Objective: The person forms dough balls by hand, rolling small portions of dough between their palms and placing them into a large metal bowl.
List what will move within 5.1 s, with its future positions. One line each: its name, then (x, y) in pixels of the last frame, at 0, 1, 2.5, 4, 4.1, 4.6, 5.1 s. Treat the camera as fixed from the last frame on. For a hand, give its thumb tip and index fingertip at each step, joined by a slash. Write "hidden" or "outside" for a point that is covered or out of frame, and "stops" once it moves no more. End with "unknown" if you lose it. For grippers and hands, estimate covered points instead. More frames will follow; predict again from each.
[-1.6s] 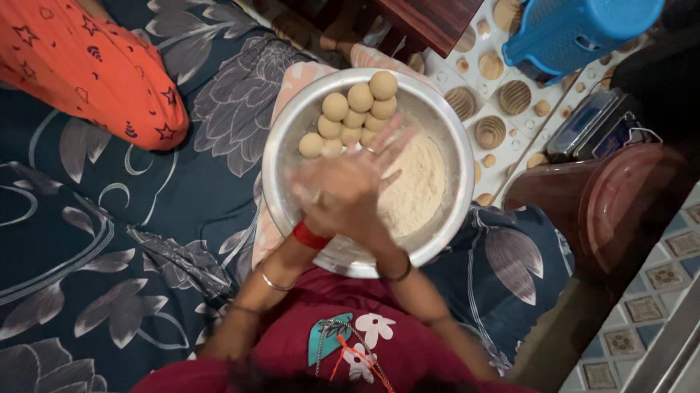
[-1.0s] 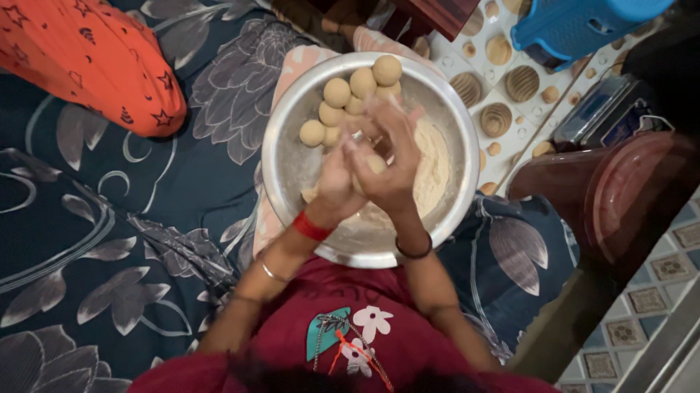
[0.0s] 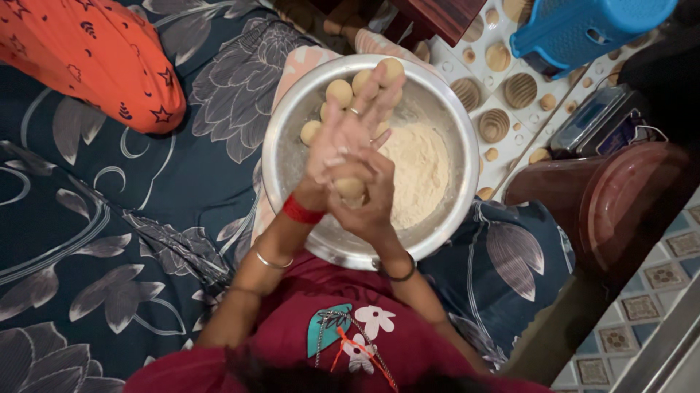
round dough ball: (350, 187) (365, 168) (370, 158) (348, 130) (343, 128) (298, 89) (369, 149)
left hand: (327, 98)/(374, 79) (379, 128)/(411, 101) (301, 125)/(350, 71) (317, 99)/(339, 75) (316, 97)/(357, 102) (272, 72)/(308, 71) (348, 131)/(366, 115)
right hand: (333, 182)/(361, 151) (350, 150)/(350, 137) (400, 143)/(369, 110) (340, 148)/(341, 135) (345, 146)/(334, 144) (312, 201)/(309, 186) (385, 126)/(360, 125)

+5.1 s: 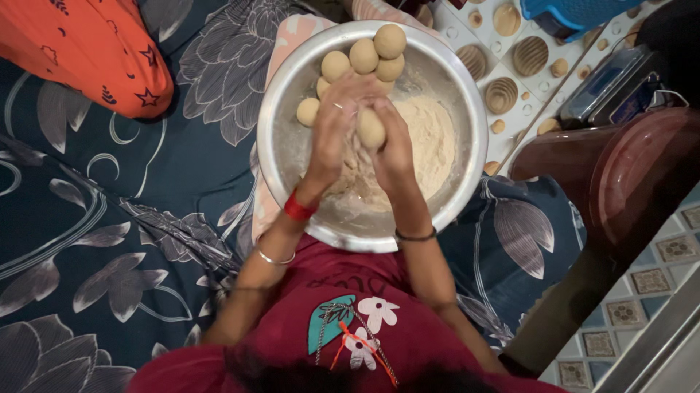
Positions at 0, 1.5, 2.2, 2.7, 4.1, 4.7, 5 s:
round dough ball: (371, 129) (355, 122) (373, 117) (361, 160) (309, 91) (316, 92) (316, 92)
lump of dough: (348, 175) (348, 175) (348, 175) (348, 175) (348, 175) (325, 176) (321, 179)
left hand: (348, 110)/(367, 91) (350, 80)/(403, 62) (351, 87)/(394, 69) (334, 61)/(393, 44) (230, 106)/(238, 105) (269, 104)/(277, 106) (282, 106)/(290, 117)
right hand: (387, 102)/(360, 102) (329, 117)/(336, 110) (347, 113)/(352, 103) (331, 137)/(336, 131) (315, 108)/(303, 74) (344, 191)/(327, 150) (337, 197)/(333, 151)

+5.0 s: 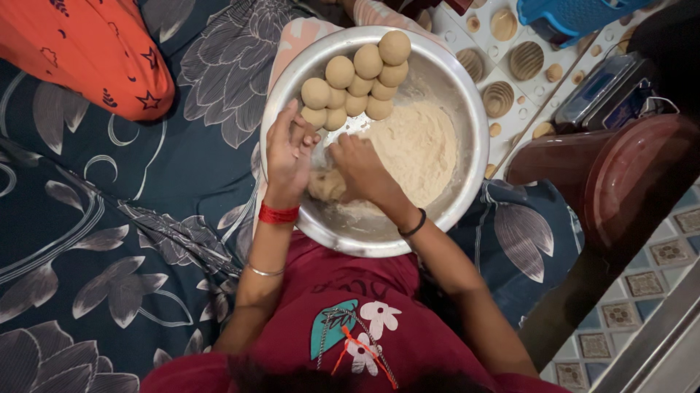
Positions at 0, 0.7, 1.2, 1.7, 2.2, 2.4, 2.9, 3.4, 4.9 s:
round dough ball: hidden (355, 158) (354, 162) (400, 155) (454, 149) (449, 140) (390, 161) (380, 150) hidden
lump of dough: (327, 183) (330, 171) (342, 171) (353, 170) (351, 169) (350, 168) (324, 142) stops
left hand: (288, 108)/(295, 120) (362, 185)/(343, 133) (362, 184)/(344, 153) (354, 183)/(345, 156) (365, 172)/(340, 156) (356, 160)/(348, 137) (351, 116)/(384, 78) (352, 112)/(365, 88) (352, 136)/(400, 133)
right hand: (341, 200)/(337, 153) (348, 178)/(342, 152) (344, 173)/(346, 152) (389, 166)/(391, 149) (481, 123)/(445, 114) (467, 121)/(453, 128) (373, 153)/(372, 147) (388, 131)/(380, 97) (373, 181)/(366, 162)

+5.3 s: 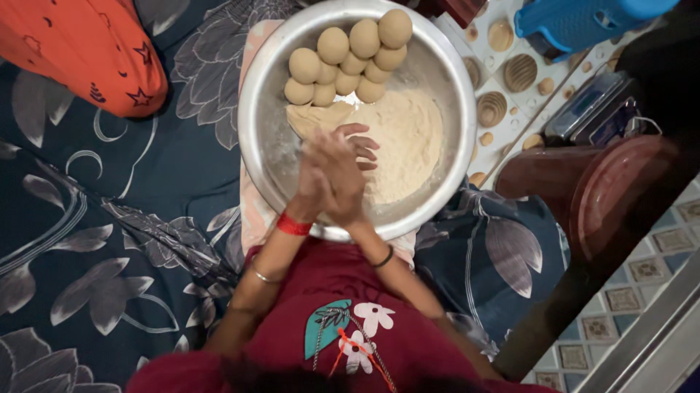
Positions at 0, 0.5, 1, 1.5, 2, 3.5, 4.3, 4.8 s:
round dough ball: hidden (338, 188) (337, 184) (335, 179) (333, 174) hidden hidden hidden
left hand: (315, 124)/(364, 121) (303, 133)/(346, 145) (309, 135)/(345, 130) (315, 134)/(347, 129) (299, 130)/(338, 125) (331, 112)/(384, 98) (285, 123)/(360, 89) (311, 101)/(364, 63)
right hand: (319, 170)/(313, 150) (322, 172)/(326, 169) (332, 169)/(325, 148) (333, 165)/(328, 149) (325, 164)/(318, 145) (300, 197)/(291, 171) (296, 219)/(302, 198) (315, 193)/(311, 173)

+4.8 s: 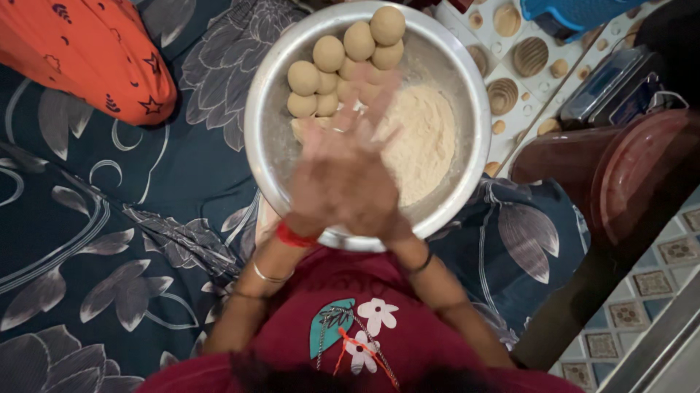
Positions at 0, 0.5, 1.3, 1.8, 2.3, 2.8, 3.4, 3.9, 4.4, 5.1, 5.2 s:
round dough ball: hidden (366, 189) (370, 175) (373, 166) (378, 167) (384, 167) (376, 180) (376, 166) (344, 150) (350, 142) (341, 141)
left hand: (304, 113)/(356, 70) (330, 110)/(398, 88) (324, 103)/(404, 85) (327, 102)/(385, 71) (318, 103)/(389, 76) (322, 113)/(387, 87) (291, 183)/(325, 77) (265, 177)/(294, 67) (265, 110)/(296, 46) (356, 164)/(376, 108) (363, 166)/(375, 117)
right hand: (313, 204)/(308, 185) (336, 181)/(334, 172) (330, 193)/(332, 190) (358, 151)/(377, 111) (315, 199)/(314, 183) (386, 146)/(408, 115) (427, 166)/(388, 97) (422, 158)/(361, 93) (325, 187)/(334, 138) (362, 166)/(353, 182) (351, 170)/(348, 182)

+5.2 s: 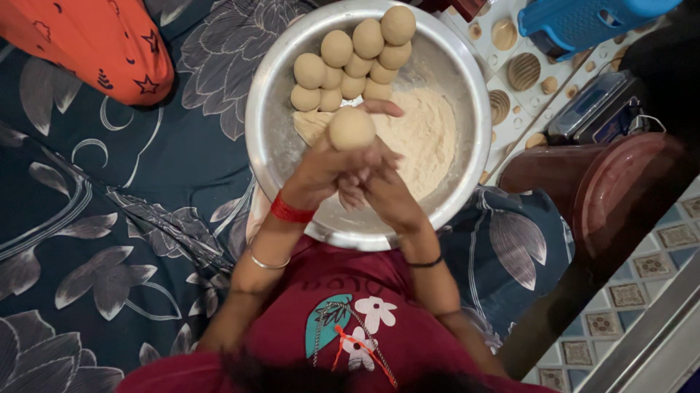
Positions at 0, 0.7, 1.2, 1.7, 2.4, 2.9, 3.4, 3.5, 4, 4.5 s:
round dough ball: (351, 130) (318, 112) (328, 122) (348, 147) hidden hidden (355, 190) (355, 190) (354, 188) hidden
left hand: (377, 157)/(389, 107) (313, 107)/(315, 84) (319, 121)/(330, 98) (331, 138)/(356, 124) (325, 122)/(377, 97) (296, 113)/(385, 93) (350, 142)/(408, 108) (335, 129)/(406, 108) (334, 126)/(396, 103) (316, 116)/(385, 103)
right hand: (358, 161)/(354, 173) (335, 171)/(329, 158) (336, 161)/(325, 157) (377, 129)/(335, 131) (277, 263)/(277, 211) (300, 210)/(296, 198) (325, 186)/(334, 176) (311, 196)/(319, 187) (333, 177)/(337, 164) (306, 193)/(309, 178)

